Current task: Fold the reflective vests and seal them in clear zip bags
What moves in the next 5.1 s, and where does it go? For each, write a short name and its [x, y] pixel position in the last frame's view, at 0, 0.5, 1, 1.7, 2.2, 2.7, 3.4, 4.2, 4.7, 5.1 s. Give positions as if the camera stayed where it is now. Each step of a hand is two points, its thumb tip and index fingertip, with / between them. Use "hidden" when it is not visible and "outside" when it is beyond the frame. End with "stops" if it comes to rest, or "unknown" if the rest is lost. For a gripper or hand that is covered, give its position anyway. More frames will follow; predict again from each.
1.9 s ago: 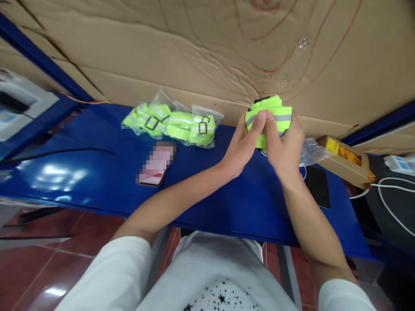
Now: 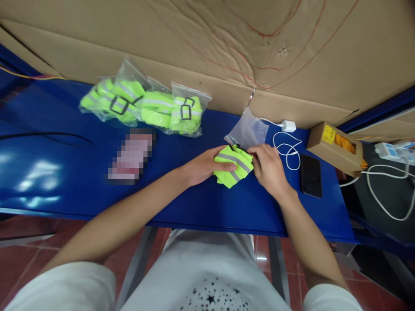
neon yellow reflective vest: [233, 165] [229, 163] [229, 155] [223, 147] [227, 149] [236, 143] [222, 147] [227, 182] [224, 183] [227, 190]
clear zip bag: [248, 131] [241, 134] [240, 119] [236, 113] [225, 107] [224, 128] [227, 149] [227, 169] [225, 170] [228, 177]
left hand: [239, 170]/[240, 157] [241, 166]/[237, 153] [237, 156]/[227, 144] [230, 145]/[223, 137] [225, 138]/[224, 135] [246, 165]/[250, 157] [242, 152]/[245, 186] [231, 151]/[239, 157] [225, 148]/[237, 158] [231, 155]/[241, 166]
right hand: [251, 155]/[245, 155] [249, 156]/[243, 147] [253, 156]/[244, 147] [240, 157]/[241, 150] [231, 162]/[233, 153] [241, 153]/[247, 147] [235, 154]/[248, 160] [251, 156]/[250, 157] [253, 154]/[256, 157] [249, 158]/[251, 160]

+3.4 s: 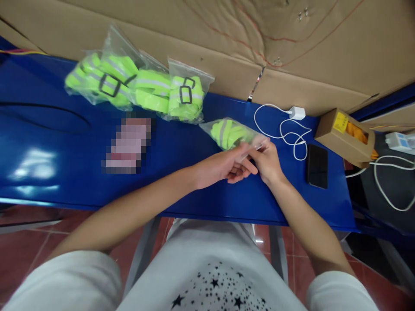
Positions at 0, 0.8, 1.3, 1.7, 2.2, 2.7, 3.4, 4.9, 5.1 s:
neon yellow reflective vest: [228, 135] [232, 173] [229, 174] [232, 181] [233, 191] [232, 193] [231, 189] [231, 195] [234, 192]
clear zip bag: [233, 136] [233, 159] [231, 161] [234, 168] [236, 177] [235, 180] [233, 179] [231, 188] [235, 185]
left hand: [251, 140]/[253, 177] [241, 138]/[246, 146] [233, 135]/[245, 147] [238, 143]/[248, 155] [250, 169]/[252, 156] [248, 160]/[247, 160] [239, 146]/[238, 150] [247, 161]/[240, 160] [243, 151]/[246, 155]
right hand: [241, 142]/[255, 149] [261, 144]/[258, 146] [261, 143]/[264, 146] [257, 147]/[258, 150] [250, 157]/[251, 159] [249, 160]/[253, 161] [252, 156]/[252, 158] [241, 162]/[243, 163] [249, 157]/[248, 158]

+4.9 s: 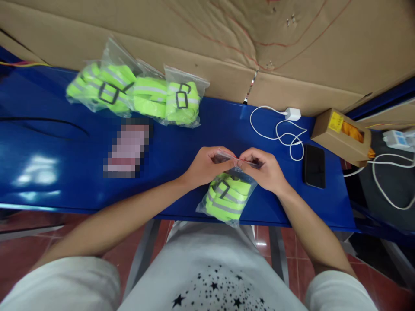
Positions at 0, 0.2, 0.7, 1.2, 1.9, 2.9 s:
neon yellow reflective vest: [228, 197] [231, 194] [230, 190] [216, 129] [214, 115] [214, 115]
clear zip bag: [228, 190] [231, 187] [231, 183] [219, 120] [214, 110] [214, 110]
bagged reflective vest with black buckles: [184, 98] [184, 98] [184, 98] [184, 98] [180, 89] [230, 153]
left hand: [242, 163]/[236, 162] [237, 153]/[241, 157] [229, 143]/[237, 150] [197, 67]/[206, 65] [189, 106]/[167, 64] [250, 178]/[243, 177]
right hand: [236, 164]/[239, 165] [244, 159]/[243, 160] [250, 158]/[247, 156] [246, 151]/[243, 152] [235, 165]/[231, 159] [253, 153]/[249, 157]

